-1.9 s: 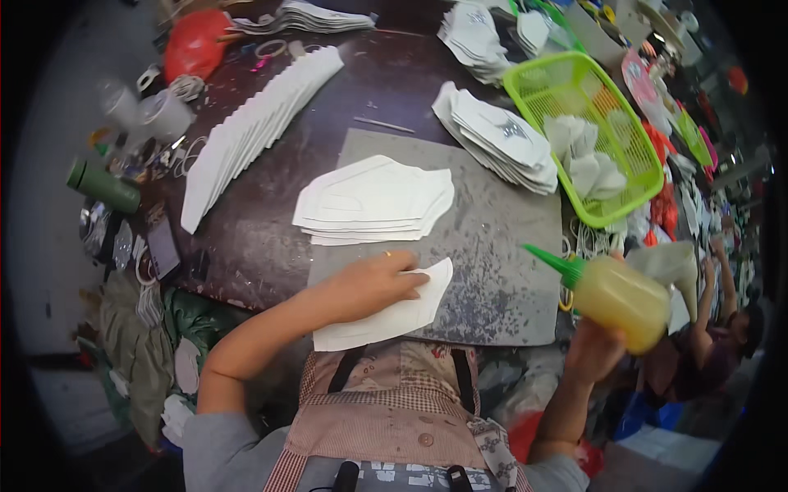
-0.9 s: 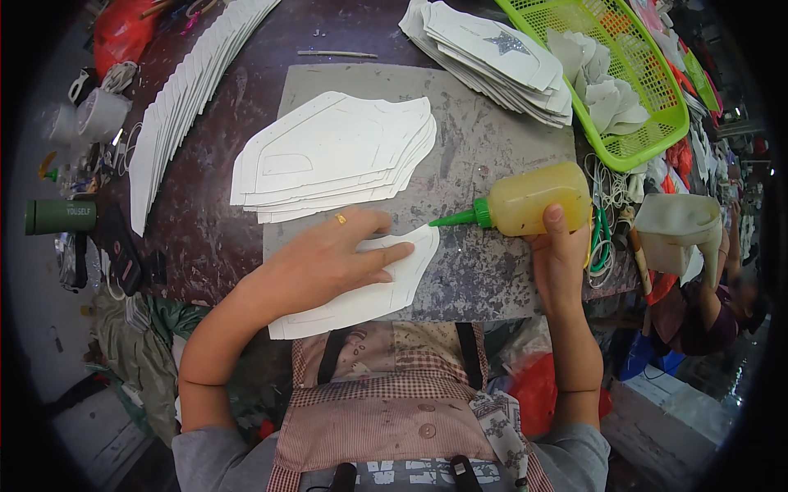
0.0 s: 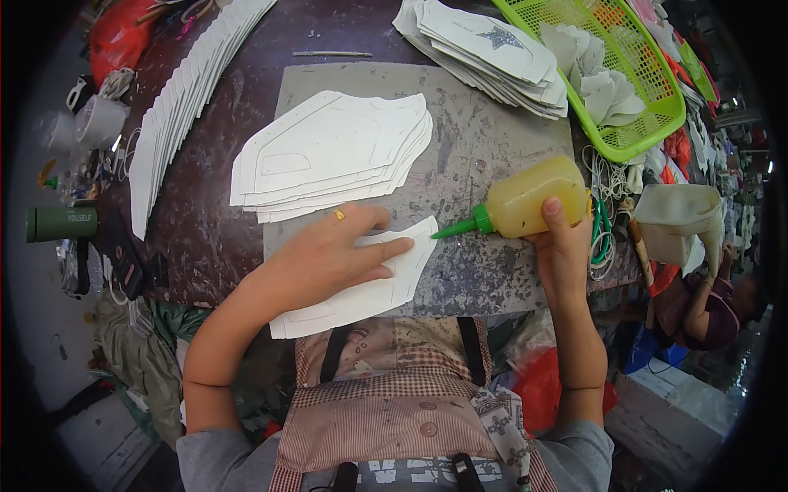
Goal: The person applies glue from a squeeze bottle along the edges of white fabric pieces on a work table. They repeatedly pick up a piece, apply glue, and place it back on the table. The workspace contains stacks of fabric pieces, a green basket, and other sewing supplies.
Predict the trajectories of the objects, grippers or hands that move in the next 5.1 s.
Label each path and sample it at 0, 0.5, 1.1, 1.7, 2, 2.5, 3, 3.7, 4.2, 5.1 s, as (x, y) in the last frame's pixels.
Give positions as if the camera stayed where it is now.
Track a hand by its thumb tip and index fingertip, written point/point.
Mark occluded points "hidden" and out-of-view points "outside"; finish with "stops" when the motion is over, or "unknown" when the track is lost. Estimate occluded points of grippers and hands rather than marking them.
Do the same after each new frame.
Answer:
glue squeeze bottle with green nozzle: (529, 199) (534, 207) (510, 261) (533, 252) (572, 209) (570, 203) (569, 198) (574, 197) stops
white fabric piece: (359, 287) (360, 287) (361, 283) (366, 281) (154, 216) (139, 187) stops
black smartphone: (123, 255) (123, 255) (123, 255) (123, 255) (121, 254) (118, 253) (115, 253) (107, 244) (106, 235) (103, 248)
left hand: (381, 275)/(413, 245) (383, 276)/(406, 243) (383, 280)/(407, 238) (376, 274)/(385, 204) (115, 201)/(111, 184) (110, 189)/(93, 184) (147, 265)/(90, 272) (136, 282)/(104, 270) (136, 253)/(111, 239) (303, 175)/(296, 140)
right hand: (552, 192)/(536, 180) (556, 204)/(540, 193) (533, 267)/(528, 238) (569, 258)/(548, 222) (601, 225)/(578, 190) (602, 219)/(580, 187) (599, 212)/(575, 183) unknown

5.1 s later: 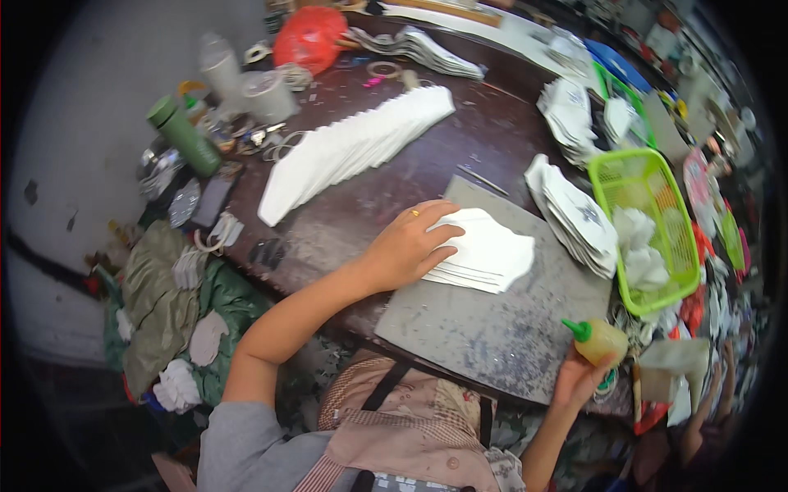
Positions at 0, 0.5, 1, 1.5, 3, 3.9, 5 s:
glue squeeze bottle with green nozzle: (598, 341) (593, 343) (562, 326) (558, 314) (588, 341) (580, 347) (554, 318)
white fabric piece: (473, 240) (465, 240) (428, 340) (427, 343) (338, 250) (291, 182) (291, 182)
white fabric piece: hidden hidden (460, 244) (460, 244) (460, 244) (459, 244) (428, 339)
left hand: (452, 256)/(459, 233) (501, 253)/(509, 227) (449, 341)/(472, 329) (448, 345)/(471, 330) (334, 227)/(325, 209) (494, 261)/(498, 233) (455, 342)/(467, 325)
right hand: (614, 356)/(608, 333) (612, 357)/(603, 332) (579, 330)/(572, 317) (574, 315)/(567, 307) (603, 353)/(594, 330) (601, 360)/(593, 333) (570, 319)/(565, 309)

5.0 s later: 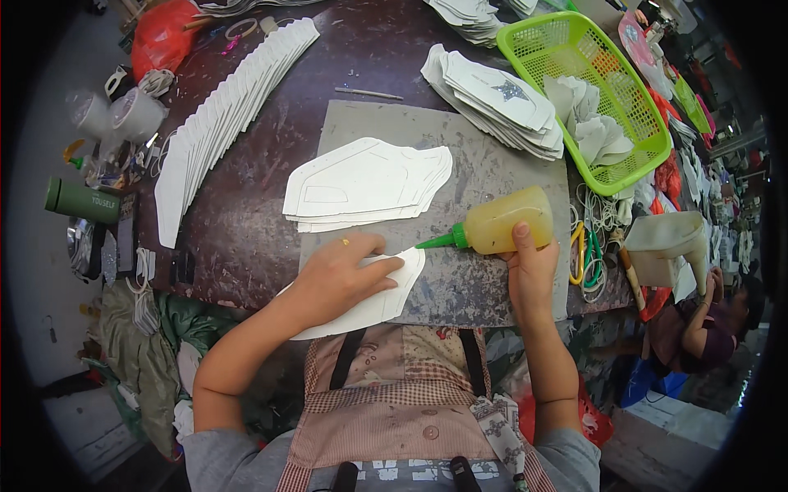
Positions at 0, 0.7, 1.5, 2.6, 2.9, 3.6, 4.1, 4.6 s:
glue squeeze bottle with green nozzle: (502, 224) (488, 279) (570, 245) (557, 251) (554, 252) (519, 240) (504, 221) (510, 250)
white fabric piece: (357, 296) (356, 296) (157, 208) (163, 202) stops
white fabric piece: (361, 178) (361, 178) (361, 178) (366, 182) (353, 195) (355, 294) stops
left hand: (390, 288)/(396, 265) (391, 288)/(397, 265) (144, 170)/(130, 158) (400, 186)/(405, 167) (377, 164)/(385, 144) (384, 283)/(397, 257) stops
right hand: (521, 221)/(514, 209) (503, 281)/(505, 262) (594, 256)/(576, 229) (588, 262)/(577, 233) (584, 267)/(574, 235) (547, 247)/(540, 220) (522, 220)/(516, 209) (518, 260)/(516, 242)

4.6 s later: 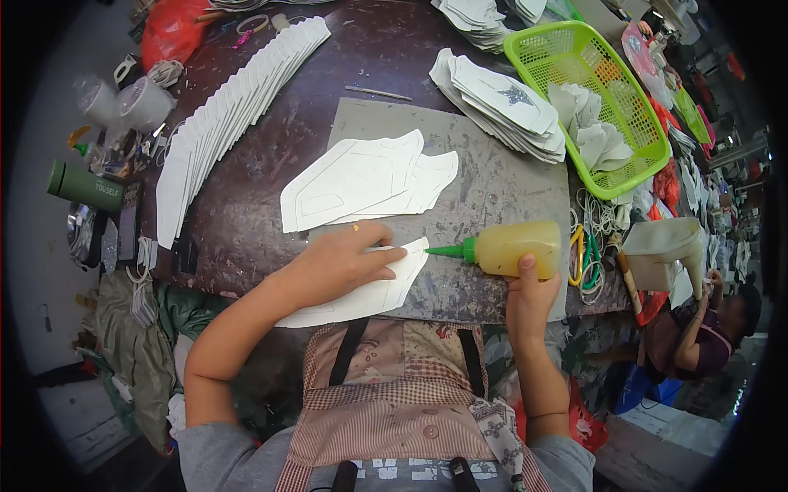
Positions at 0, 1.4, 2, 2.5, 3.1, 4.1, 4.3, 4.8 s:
glue squeeze bottle with green nozzle: (512, 250) (549, 244) (553, 253) (508, 221) (497, 262) (549, 245) (550, 244) (556, 243)
white fabric piece: (357, 288) (168, 193) (168, 193) (168, 193) (168, 193) hidden hidden hidden
white fabric piece: (352, 180) (352, 180) (365, 275) (362, 290) (362, 289) (154, 210) (165, 209) (163, 207)
left hand: (386, 280)/(405, 255) (238, 143)/(236, 126) (393, 244)/(409, 202) (384, 285)/(404, 260) (383, 285)/(404, 259) (148, 182)/(142, 169) (149, 178)/(144, 170) (394, 167)/(393, 140)
right hand: (521, 259)/(518, 243) (571, 259)/(562, 232) (578, 264)/(562, 235) (525, 219)/(517, 211) (513, 263)/(511, 249) (573, 257)/(568, 232) (574, 254)/(567, 229) (579, 253)/(571, 229)

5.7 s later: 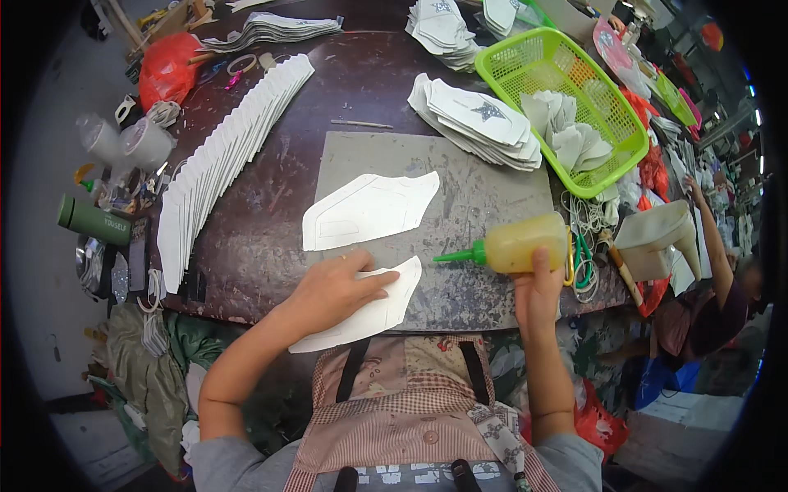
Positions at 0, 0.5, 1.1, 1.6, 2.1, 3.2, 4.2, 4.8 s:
glue squeeze bottle with green nozzle: (521, 245) (493, 235) (496, 264) (484, 296) (541, 244) (553, 259) (487, 287) (487, 295)
white fabric piece: (359, 307) (362, 311) (360, 309) (361, 310) (167, 252) (173, 245) stops
white fabric piece: (368, 209) (368, 209) (368, 209) (368, 209) (368, 209) (376, 301) (366, 309) (367, 308)
left hand: (382, 300)/(394, 278) (382, 305)/(398, 279) (382, 303)/(398, 277) (383, 301)/(400, 266) (140, 230)/(136, 217) (404, 272)/(410, 243) (391, 297)/(397, 276) (392, 296)/(400, 274)
right hand: (543, 245)/(535, 228) (508, 230)/(502, 224) (507, 267)/(504, 257) (508, 294)/(500, 277) (568, 252)/(551, 230) (583, 264)/(560, 238) (501, 289)/(501, 274) (491, 302)/(500, 279)

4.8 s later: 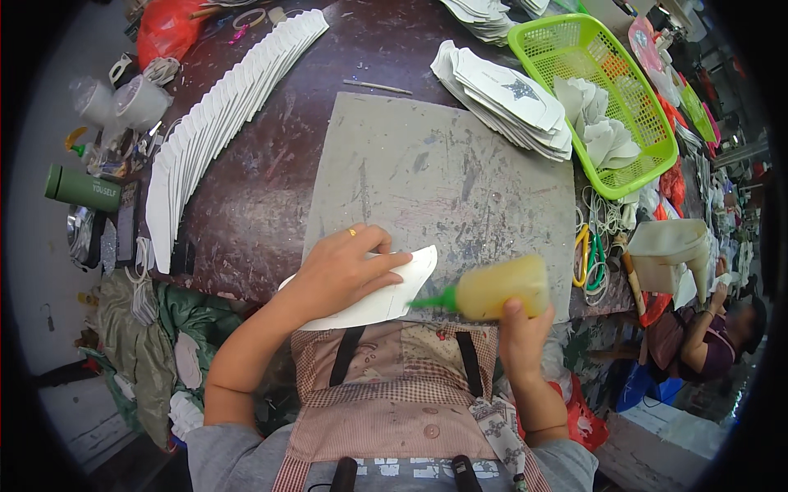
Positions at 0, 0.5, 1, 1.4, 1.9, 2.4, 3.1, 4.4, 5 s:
glue squeeze bottle with green nozzle: (497, 289) (568, 246) (564, 250) (563, 249) (577, 264) (577, 269) (587, 264) (514, 257) (539, 269)
white fabric piece: (366, 293) (201, 243) (153, 220) (155, 226) stops
stack of white fabric pieces with stars: (505, 101) (505, 101) (505, 101) (493, 102) (449, 36) (487, 135) (493, 129) stops
white fabric piece with star: hidden hidden hidden hidden hidden hidden (539, 152) (379, 255) (363, 280)
left hand: (394, 282)/(406, 259) (168, 220)/(157, 199) (164, 166)/(153, 152) (491, 81)/(432, 52) (459, 21)/(448, 7) (512, 142)/(536, 121) (535, 129)/(537, 105) (402, 278)/(409, 237) (383, 280)/(367, 247)
right hand: (502, 299)/(512, 272) (594, 258)/(582, 234) (591, 264)/(578, 236) (587, 264)/(576, 235) (601, 280)/(583, 245) (601, 287)/(585, 251) (609, 282)/(591, 245) (532, 259)/(522, 242) (561, 276)/(553, 248)

